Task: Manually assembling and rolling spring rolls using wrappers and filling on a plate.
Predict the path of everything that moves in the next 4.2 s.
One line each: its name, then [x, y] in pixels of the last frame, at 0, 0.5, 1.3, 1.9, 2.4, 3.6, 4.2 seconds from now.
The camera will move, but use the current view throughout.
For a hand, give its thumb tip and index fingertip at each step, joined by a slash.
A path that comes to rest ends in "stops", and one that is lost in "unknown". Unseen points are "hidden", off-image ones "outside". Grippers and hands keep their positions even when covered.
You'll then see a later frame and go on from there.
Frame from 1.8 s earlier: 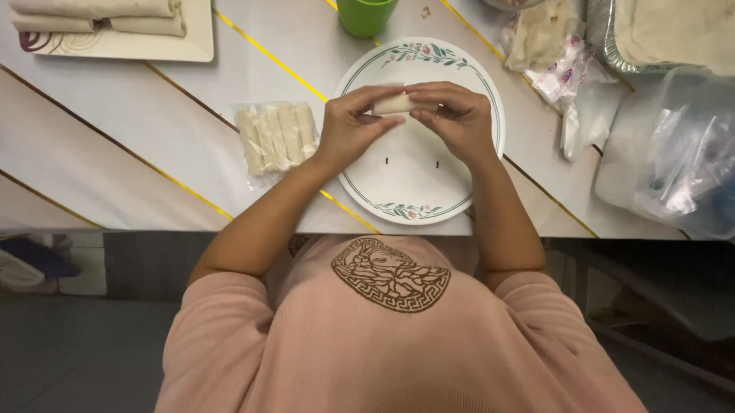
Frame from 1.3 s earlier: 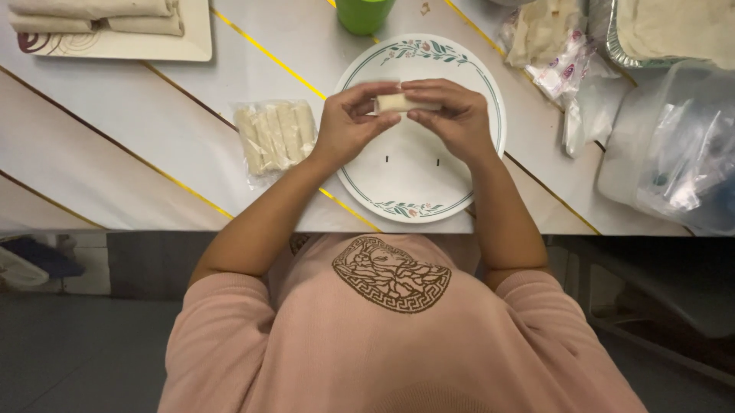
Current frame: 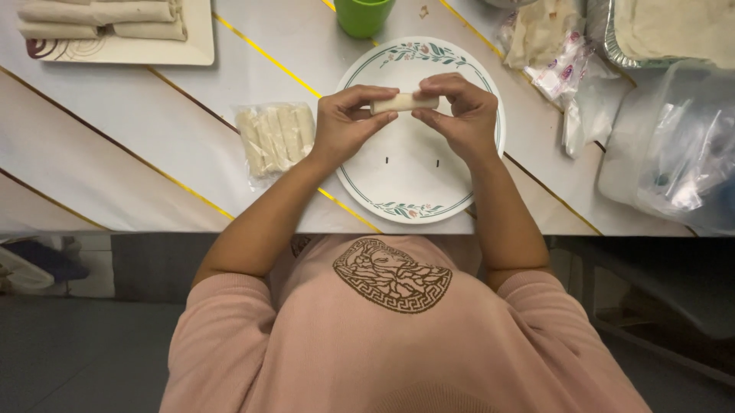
pale uncooked spring roll: [404, 102] [403, 101] [407, 98] [406, 100] [398, 106] [383, 106] [382, 105]
left hand: [395, 114]/[392, 95] [395, 115]/[392, 92] [398, 116]/[393, 81] [397, 121]/[391, 70] [399, 117]/[399, 99] [392, 108]/[392, 96] [391, 105]/[393, 95]
right hand: [413, 113]/[424, 88] [415, 110]/[418, 96] [413, 105]/[417, 86] [416, 106]/[418, 86] [405, 113]/[408, 94] [408, 121]/[414, 84] [424, 105]/[428, 98]

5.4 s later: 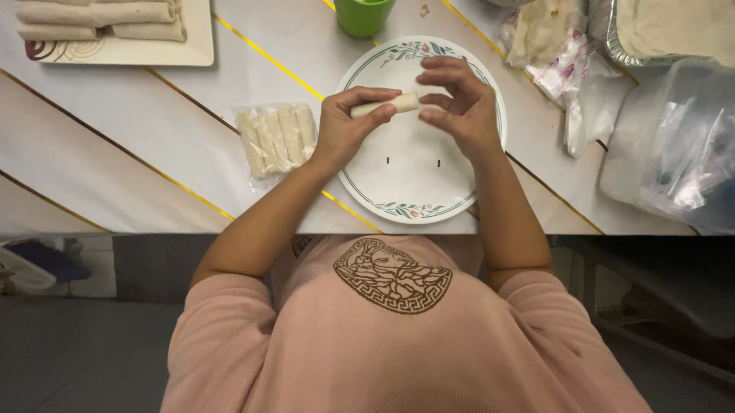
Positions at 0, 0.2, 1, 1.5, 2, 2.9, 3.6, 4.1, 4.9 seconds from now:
pale uncooked spring roll: [385, 106] [388, 108] [401, 104] [404, 102] [404, 102] [395, 109] outside outside hidden
left hand: [395, 108]/[394, 95] [404, 116]/[397, 94] [398, 115]/[390, 104] [398, 116]/[393, 83] [395, 112]/[395, 93] [396, 121]/[395, 91] outside outside outside
right hand: [418, 113]/[424, 79] [409, 114]/[411, 96] [409, 113]/[421, 116] [410, 111]/[416, 92] [408, 114]/[410, 96] [408, 115]/[410, 96] [449, 113]/[455, 89] [449, 117]/[449, 100] [436, 116]/[433, 101]

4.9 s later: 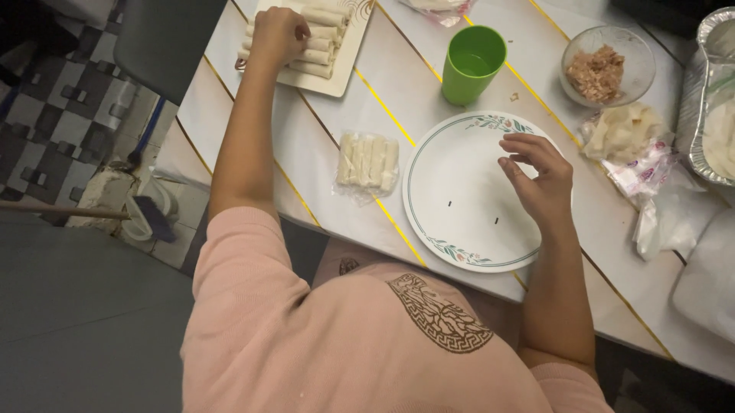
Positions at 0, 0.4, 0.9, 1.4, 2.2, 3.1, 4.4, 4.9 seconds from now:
pale uncooked spring roll: hidden hidden hidden [311, 44] [397, 61] [495, 145] [452, 88] [453, 96]
left hand: [298, 38]/[308, 37] [303, 39]/[305, 41] [303, 44]/[309, 40] [306, 45]/[309, 37] [404, 63]/[399, 57] [492, 152]/[509, 128] [455, 100]/[453, 76] [458, 105]/[460, 82]
right hand: [503, 159]/[503, 146] [501, 159]/[501, 148] [497, 158]/[497, 147] [497, 157]/[496, 146] [499, 163]/[505, 142] [514, 154]/[516, 143] [469, 91]/[473, 42] [465, 114]/[460, 72]

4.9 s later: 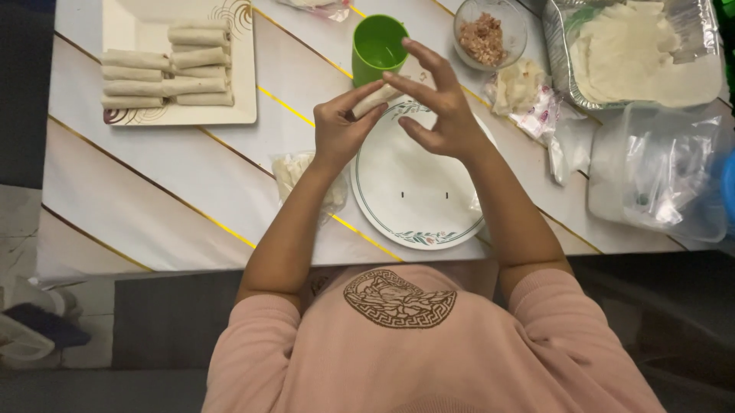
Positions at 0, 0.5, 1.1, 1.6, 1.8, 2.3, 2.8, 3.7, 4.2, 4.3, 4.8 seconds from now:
pale uncooked spring roll: [377, 98] [378, 95] [381, 106] [382, 100] [378, 97] [361, 91] [361, 90] [364, 98] [373, 99] stops
left hand: [384, 105]/[379, 82] [381, 100]/[377, 83] [392, 113]/[387, 92] [388, 108]/[389, 99] [393, 114]/[380, 77] [371, 95]/[358, 70] [368, 95]/[354, 71] [375, 98]/[347, 57] [385, 102]/[296, 50] stops
right hand: [399, 115]/[386, 77] [395, 113]/[366, 96] [394, 111]/[394, 97] [400, 109]/[396, 101] [397, 102]/[415, 97] [370, 46]/[372, 43] [393, 35]/[386, 28] [395, 118]/[393, 52] [392, 130]/[386, 65] [387, 134]/[384, 70] [393, 135]/[375, 85]

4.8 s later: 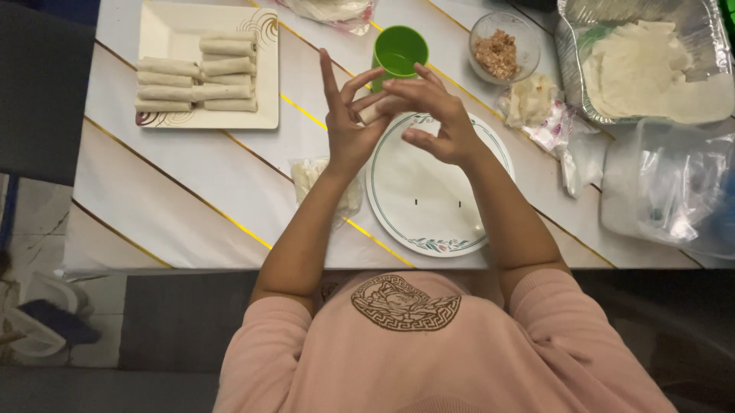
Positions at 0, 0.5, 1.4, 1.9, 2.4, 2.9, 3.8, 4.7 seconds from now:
pale uncooked spring roll: [385, 107] [396, 110] [416, 117] [410, 116] [411, 114] [414, 120] [413, 118] [421, 116]
left hand: [397, 108]/[321, 56] [405, 114]/[383, 71] [423, 124]/[424, 109] [415, 116]/[414, 107] [417, 117]/[414, 109] [423, 125]/[417, 112] stops
right hand: [403, 135]/[388, 88] [417, 115]/[420, 79] [426, 124]/[440, 94] [454, 118]/[445, 97] [442, 116]/[441, 107] [437, 121]/[435, 109] [435, 119]/[438, 112] [438, 119]/[459, 106]

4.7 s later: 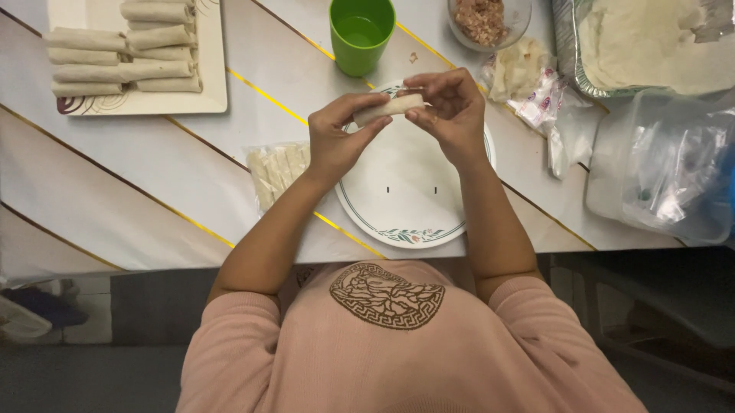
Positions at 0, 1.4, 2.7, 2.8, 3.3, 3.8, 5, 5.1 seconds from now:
pale uncooked spring roll: [388, 109] [402, 106] [137, 25] [137, 37] [155, 46] hidden hidden hidden
white wiping cloth: hidden hidden hidden hidden hidden hidden [671, 21] [567, 82]
left hand: [389, 117]/[384, 100] [390, 120]/[385, 102] [25, 112]/outside [45, 109]/outside [56, 87]/[9, 81] [116, 108]/[110, 100] [235, 35]/[215, 18] [322, 70]/[327, 53]
right hand: [408, 113]/[433, 96] [408, 112]/[417, 100] [147, 25]/[149, 8] [154, 34]/[153, 16] [165, 46]/[157, 34] outside outside [632, 57]/[627, 61]

